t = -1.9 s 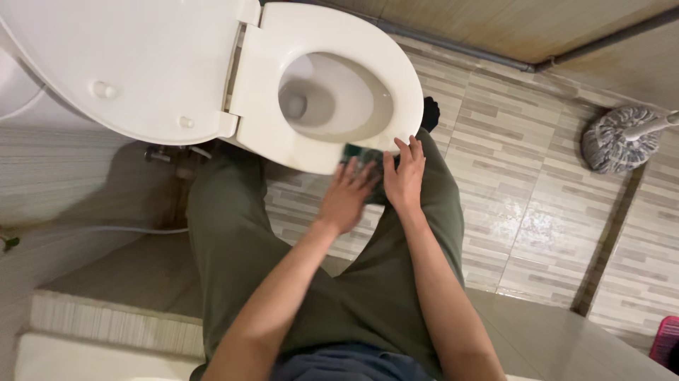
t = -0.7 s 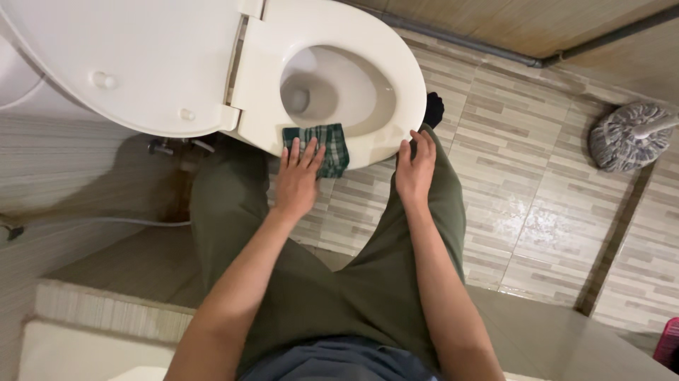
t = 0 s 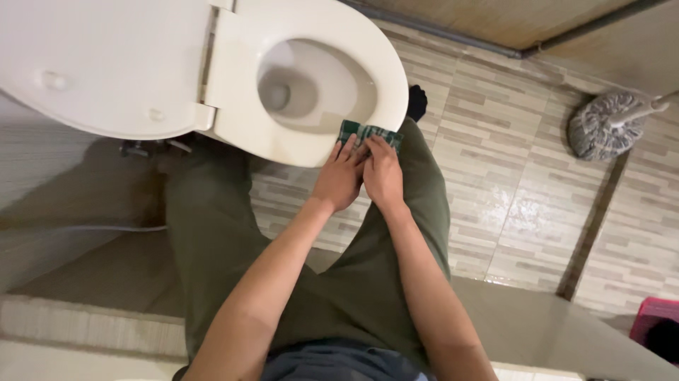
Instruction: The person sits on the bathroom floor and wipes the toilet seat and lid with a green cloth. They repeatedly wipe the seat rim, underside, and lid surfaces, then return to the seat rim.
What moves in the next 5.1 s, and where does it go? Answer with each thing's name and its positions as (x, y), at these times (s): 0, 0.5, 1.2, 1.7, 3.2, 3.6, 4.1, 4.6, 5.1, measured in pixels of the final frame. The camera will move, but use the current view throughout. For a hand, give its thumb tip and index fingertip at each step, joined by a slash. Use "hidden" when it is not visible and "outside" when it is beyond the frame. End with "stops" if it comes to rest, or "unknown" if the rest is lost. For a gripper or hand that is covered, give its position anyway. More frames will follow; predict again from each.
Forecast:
green plaid cloth: (369, 142) (358, 143) (379, 101) (310, 152) (240, 58) (335, 12) (255, 3) (383, 57) (386, 65)
left hand: (360, 175)/(372, 151) (274, 150)/(251, 118) (275, 164)/(233, 116) (259, 182)/(237, 114) (262, 183)/(243, 117) (259, 177)/(243, 115) (257, 175)/(247, 118) (261, 176)/(241, 113) (256, 168)/(242, 110)
right hand: (373, 159)/(369, 141) (338, 172)/(351, 134) (354, 127)/(375, 90) (289, 185)/(303, 144) (263, 87)/(233, 43) (322, 46)/outside (255, 42)/outside (373, 68)/(397, 47) (361, 84)/(390, 51)

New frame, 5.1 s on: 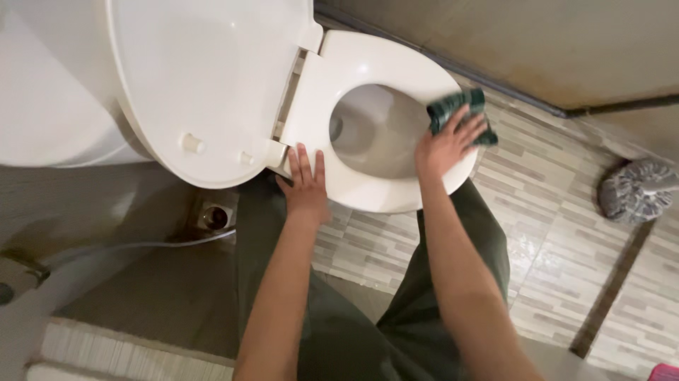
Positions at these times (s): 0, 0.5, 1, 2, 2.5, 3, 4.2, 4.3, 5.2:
green plaid cloth: (463, 116) (310, 86) (345, 81) (382, 218) (418, 194) (394, 174) (388, 201) (369, 202) (365, 205)
left hand: (320, 204)/(317, 146) (325, 219)/(316, 159) (321, 223)/(317, 158) (326, 228)/(332, 181) (344, 239)/(344, 196) (341, 231)/(333, 191) stops
right hand: (432, 130)/(470, 105) (305, 125)/(305, 76) (344, 120)/(335, 72) (368, 246)/(376, 211) (401, 217)/(418, 183) (386, 193)/(389, 158) (375, 229)/(383, 192) (355, 231)/(361, 192) (367, 234)/(356, 197)

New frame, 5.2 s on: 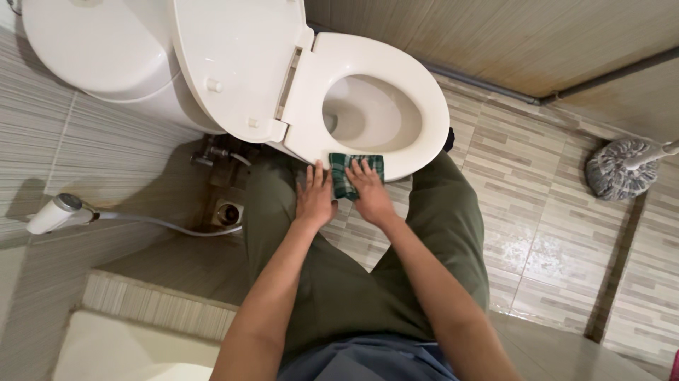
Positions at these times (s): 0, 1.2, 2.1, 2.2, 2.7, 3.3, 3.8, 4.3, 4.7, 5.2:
green plaid cloth: (355, 175) (405, 165) (377, 175) (356, 179) (416, 162) (404, 152) (359, 164) (392, 162) (384, 164) (353, 173)
right hand: (359, 200)/(347, 167) (400, 186)/(402, 159) (373, 190)/(374, 167) (351, 196)/(350, 171) (410, 179)/(413, 154) (392, 174)/(399, 144) (356, 182)/(356, 155) (386, 176)/(389, 155) (391, 185)/(382, 158) (350, 194)/(347, 165)

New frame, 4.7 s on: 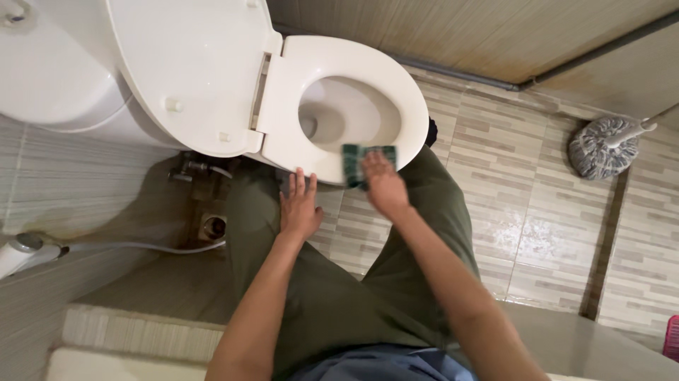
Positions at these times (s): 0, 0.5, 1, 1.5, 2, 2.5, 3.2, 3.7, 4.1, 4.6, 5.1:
green plaid cloth: (369, 165) (338, 177) (340, 175) (302, 136) (337, 171) (280, 129) (378, 169) (325, 144) (384, 156) (295, 140) (364, 159)
left hand: (319, 209)/(313, 174) (320, 210)/(311, 175) (326, 199)/(339, 170) (289, 140)/(300, 127) (334, 194)/(335, 167) (279, 149)/(272, 127) (372, 189)/(376, 166) (325, 152)/(322, 138) (378, 182)/(383, 155) (294, 160)/(285, 140) (368, 182)/(366, 163)
right hand: (378, 186)/(367, 159) (337, 198)/(331, 169) (353, 202)/(343, 174) (366, 172)/(362, 156) (368, 174)/(367, 157) (369, 173)/(368, 158) (404, 149)/(405, 140) (404, 145)/(402, 140) (415, 142)/(413, 136) (395, 154)/(395, 145) (388, 161)/(379, 147)

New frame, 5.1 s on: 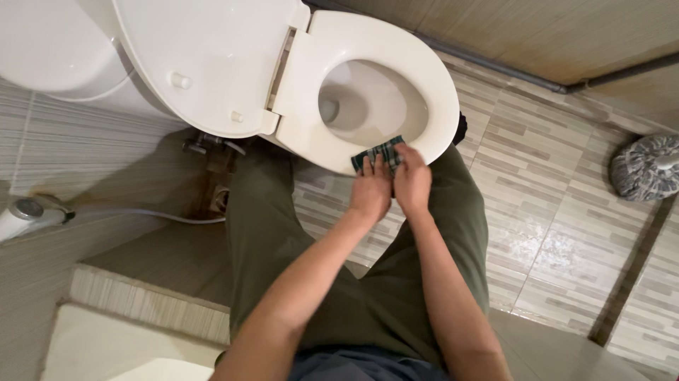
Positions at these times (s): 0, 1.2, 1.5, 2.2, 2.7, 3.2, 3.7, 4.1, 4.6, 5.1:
green plaid cloth: (380, 159) (378, 155) (330, 161) (391, 154) (438, 93) (400, 55) (312, 62) (385, 38) (412, 62) (352, 47)
left hand: (382, 183)/(382, 163) (367, 174)/(376, 150) (316, 184)/(326, 156) (350, 171)/(358, 145) (367, 137)/(358, 123) (383, 138)/(378, 143) (383, 141)/(373, 153) (382, 138)/(372, 152) (341, 100)/(333, 80) (311, 78)/(310, 57)
right hand: (405, 165)/(398, 148) (374, 176)/(374, 149) (328, 180)/(327, 152) (391, 181)/(385, 151) (440, 118)/(432, 87) (410, 77)/(389, 49) (336, 76)/(304, 67) (405, 62)/(381, 33) (416, 91)/(401, 55) (363, 75)/(344, 45)

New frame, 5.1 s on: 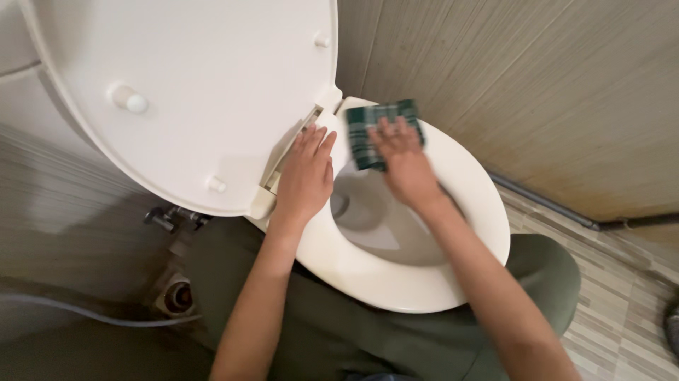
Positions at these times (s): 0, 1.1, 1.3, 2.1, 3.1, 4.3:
green plaid cloth: (384, 133) (444, 138) (480, 193) (356, 266) (347, 133) (410, 122)
left hand: (327, 159)/(330, 133) (334, 147)/(322, 123) (336, 149)/(322, 125) (317, 145)/(327, 132) (320, 144)/(320, 126) (321, 148)/(315, 126)
right hand: (391, 169)/(375, 129) (457, 173)/(439, 130) (487, 229)/(478, 184) (383, 309)/(352, 256) (355, 170)/(337, 130) (420, 152)/(405, 111)

